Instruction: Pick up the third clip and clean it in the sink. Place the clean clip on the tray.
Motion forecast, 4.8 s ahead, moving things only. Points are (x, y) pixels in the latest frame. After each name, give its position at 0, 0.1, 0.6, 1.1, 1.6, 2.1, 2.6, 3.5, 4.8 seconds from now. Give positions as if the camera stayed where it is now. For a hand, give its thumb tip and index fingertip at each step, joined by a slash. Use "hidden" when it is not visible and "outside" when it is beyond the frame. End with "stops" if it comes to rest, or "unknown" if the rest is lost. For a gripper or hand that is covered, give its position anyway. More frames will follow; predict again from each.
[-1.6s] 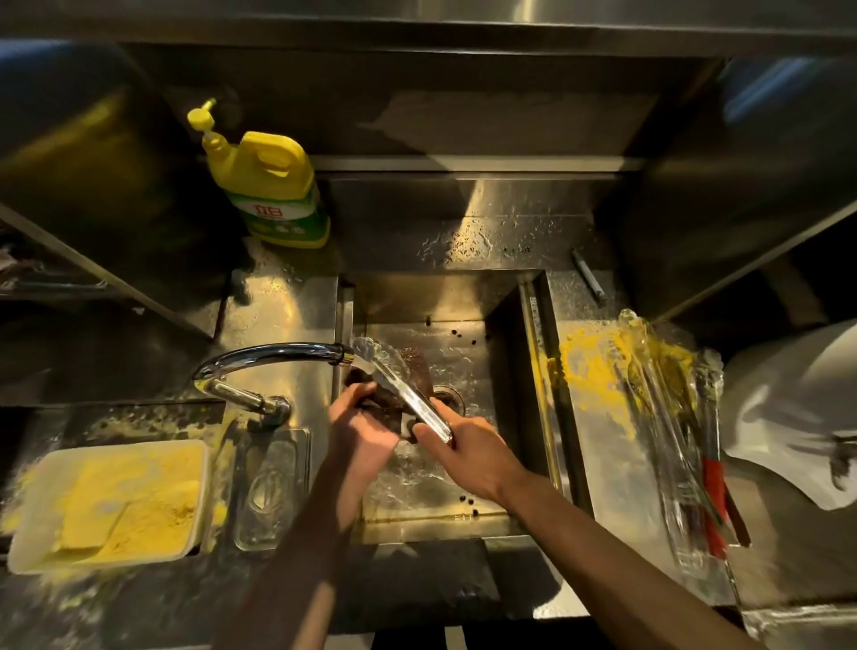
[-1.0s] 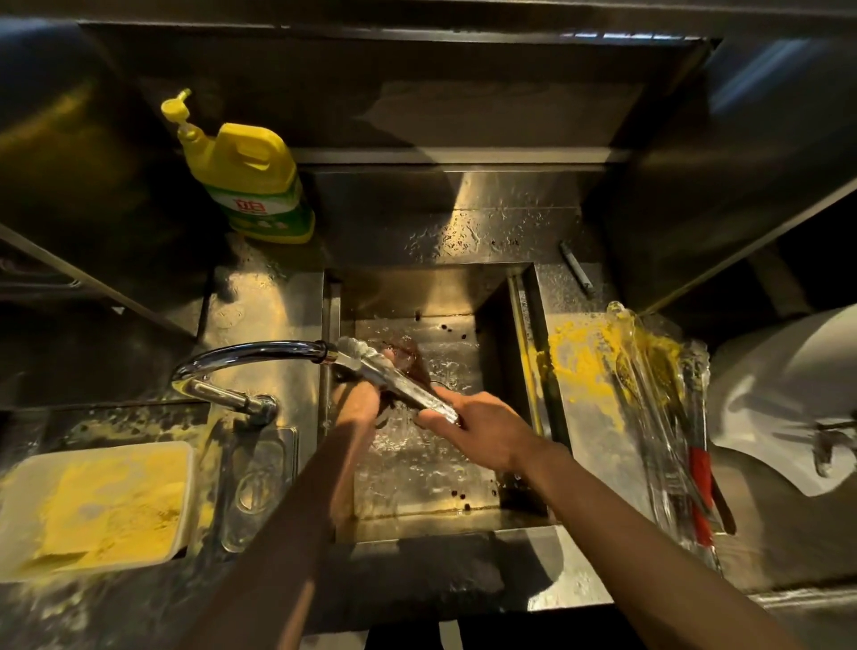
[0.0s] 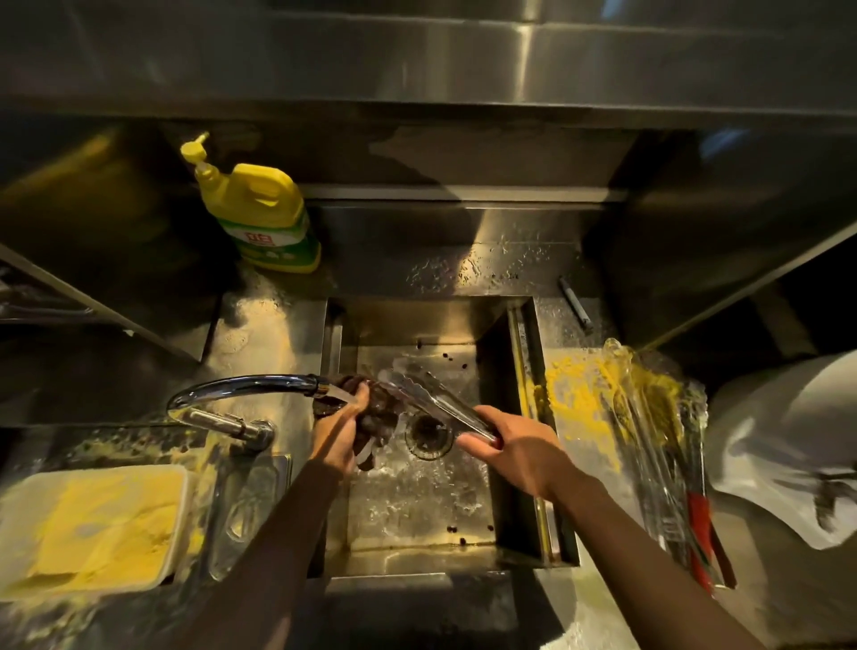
dark brown cloth: (371, 409) (377, 410) (409, 421) (447, 424) (514, 447) outside outside outside (813, 533)
red-handled metal tongs: (462, 415) (463, 406) (499, 398) (550, 409) (610, 460) outside hidden hidden hidden
left hand: (369, 390)/(369, 392) (375, 389)/(373, 391) (411, 397)/(420, 401) (458, 395)/(454, 387) (538, 429)/(537, 429) outside unknown
right hand: (461, 433)/(467, 410) (458, 429)/(472, 400) (487, 414)/(512, 385) (536, 428)/(555, 390) (601, 481)/(634, 442) outside unknown

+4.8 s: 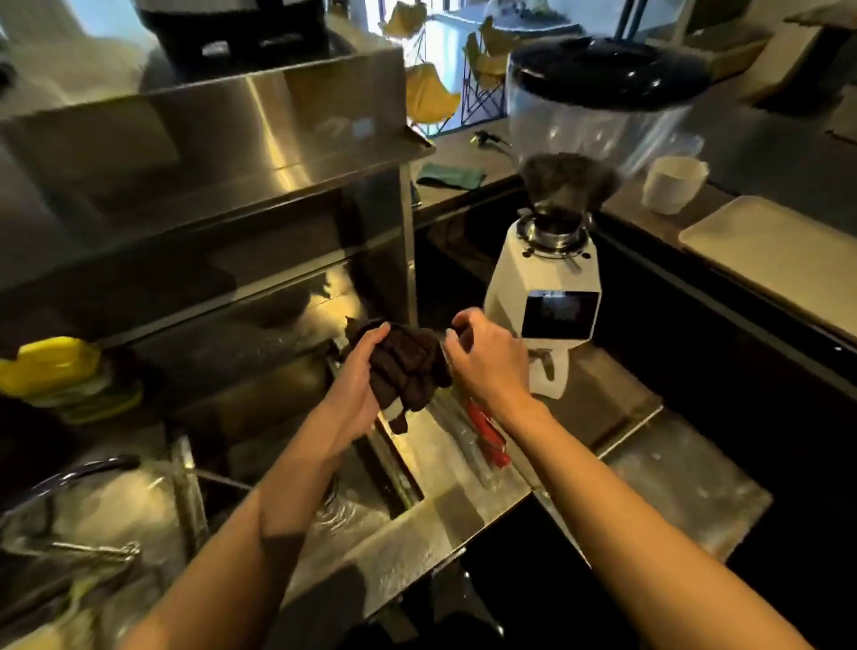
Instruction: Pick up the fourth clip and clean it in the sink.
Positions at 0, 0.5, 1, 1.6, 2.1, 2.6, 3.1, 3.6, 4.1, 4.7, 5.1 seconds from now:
dark brown cloth: (406, 365) (384, 411) (397, 414) (395, 420) (393, 426) (392, 426) (368, 435) (309, 451) (185, 478) (204, 477) (213, 479)
clear plastic tongs: (427, 379) (427, 379) (427, 379) (427, 379) (432, 373) (410, 408) (391, 406) (361, 403) (268, 454) (255, 462) (258, 461)
left hand: (387, 327)/(420, 345) (380, 389)/(400, 400) (390, 391)/(394, 398) (386, 400)/(393, 405) (385, 407)/(390, 411) (387, 404)/(390, 413) (352, 412)/(366, 418) (301, 447)/(307, 441) (161, 469)/(167, 469) (191, 447)/(206, 459) (197, 454)/(217, 450)
right hand: (448, 327)/(455, 323) (447, 396)/(456, 391) (457, 398)/(459, 399) (449, 410)/(459, 406) (460, 400)/(464, 405) (452, 404)/(452, 382) (397, 424)/(402, 411) (372, 429)/(376, 426) (282, 460)/(294, 473) (255, 463)/(290, 470) (260, 462)/(295, 471)

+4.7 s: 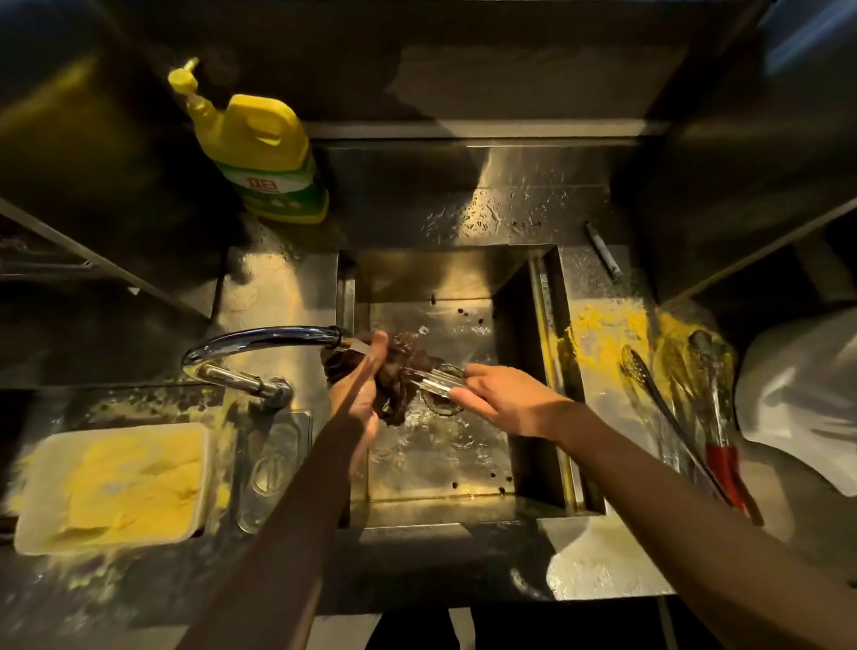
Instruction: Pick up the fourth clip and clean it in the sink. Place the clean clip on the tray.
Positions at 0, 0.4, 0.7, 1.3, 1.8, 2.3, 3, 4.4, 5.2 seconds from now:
dark brown cloth: (388, 374) (394, 377) (374, 395) (386, 385) (389, 379) (401, 373) (377, 405) (658, 363) outside
clear plastic tongs: (446, 383) (451, 385) (461, 409) (473, 400) (437, 410) (421, 414) (445, 409) (813, 325) hidden
left hand: (390, 336)/(389, 346) (387, 342)/(404, 343) (401, 367)/(393, 367) (386, 349)/(383, 357) (380, 367)/(392, 380) (390, 352)/(397, 350) (393, 367)/(388, 370) (692, 311)/(678, 321) unknown
right hand: (450, 390)/(475, 408) (453, 389)/(484, 415) (471, 424)/(497, 441) (490, 413)/(507, 432) (451, 432)/(459, 456) (431, 421)/(453, 462) (462, 415)/(492, 449) (821, 393)/(779, 406) unknown

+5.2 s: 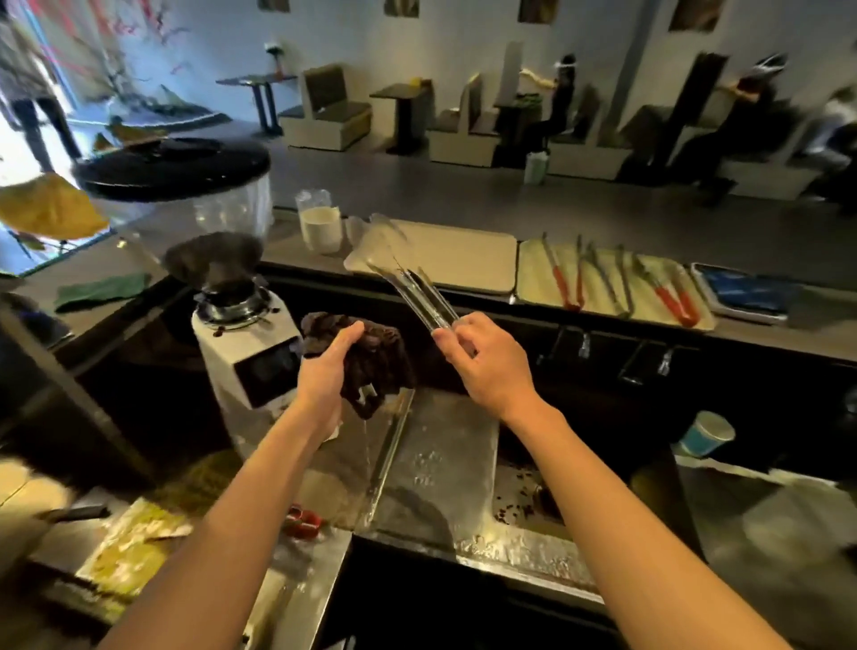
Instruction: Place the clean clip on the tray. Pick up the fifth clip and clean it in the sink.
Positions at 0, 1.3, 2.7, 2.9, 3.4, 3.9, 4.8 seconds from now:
dark brown cloth: (367, 359) (454, 256) (118, 566) (126, 577) (141, 585) (107, 590) outside
clear plastic tongs: (422, 295) (492, 255) hidden hidden hidden hidden hidden
perforated steel tongs: (227, 531) (227, 531) (227, 531) (227, 531) (225, 538) (189, 500) outside
left hand: (360, 325)/(365, 327) (449, 231)/(450, 240) (93, 534)/(125, 543) (99, 552)/(127, 557) (119, 567)/(129, 568) (93, 597)/(99, 581) outside
right hand: (441, 327)/(449, 357) (477, 242)/(486, 257) (162, 481)/(177, 489) (184, 509)/(196, 507) (227, 534)/(237, 527) (194, 506)/(206, 507) outside

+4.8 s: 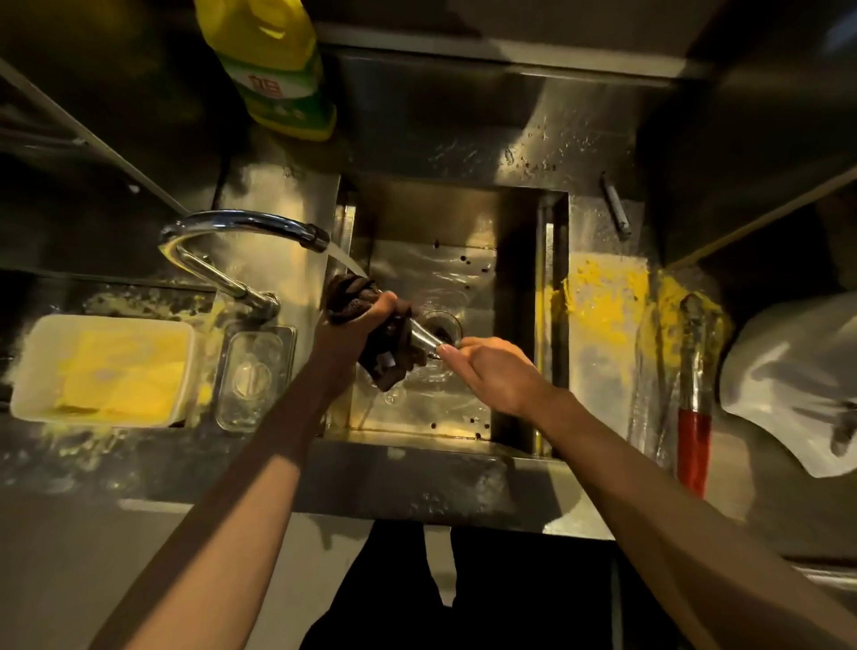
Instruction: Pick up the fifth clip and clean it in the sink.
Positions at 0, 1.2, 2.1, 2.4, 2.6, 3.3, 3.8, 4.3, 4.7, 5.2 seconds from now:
dark brown cloth: (376, 332) (370, 300) (377, 291) (388, 286) (367, 284) (385, 279) (371, 314) (370, 306) (425, 328) (491, 292)
perforated steel tongs: (428, 339) (419, 318) (417, 314) (401, 302) (424, 296) (398, 303) (418, 316) (483, 310) (503, 307) (605, 284)
left hand: (392, 295)/(393, 300) (364, 256)/(367, 267) (357, 276)/(368, 270) (381, 270)/(391, 277) (368, 277)/(374, 279) (378, 279)/(386, 277) (356, 292)/(372, 291) (375, 284)/(376, 283) (426, 290)/(429, 289) (516, 255)/(494, 253)
right hand: (440, 346)/(456, 378) (414, 333)/(447, 362) (426, 328)/(441, 369) (409, 316)/(419, 351) (433, 312)/(442, 346) (408, 320)/(425, 346) (434, 325)/(468, 354) (487, 322)/(517, 362) (494, 325)/(506, 341) (587, 302)/(583, 330)

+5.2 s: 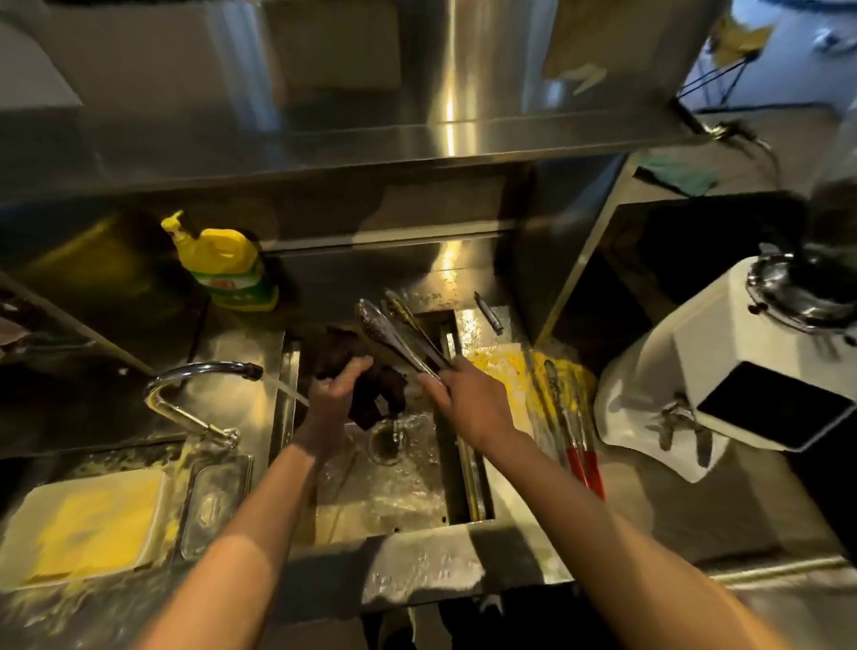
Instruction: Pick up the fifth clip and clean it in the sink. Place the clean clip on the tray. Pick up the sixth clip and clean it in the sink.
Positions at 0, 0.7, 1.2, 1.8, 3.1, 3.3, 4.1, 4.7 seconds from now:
dark brown cloth: (366, 381) (609, 373) outside outside outside outside (528, 425) (527, 423)
perforated steel tongs: (426, 359) (718, 375) outside outside outside outside outside hidden
left hand: (371, 354)/(366, 357) (634, 354)/(631, 355) outside outside outside outside (552, 408)/(536, 426) (524, 400)/(527, 404)
right hand: (422, 373)/(437, 394) (701, 403)/(687, 447) outside outside outside outside (578, 420)/(582, 426) (572, 439)/(575, 438)

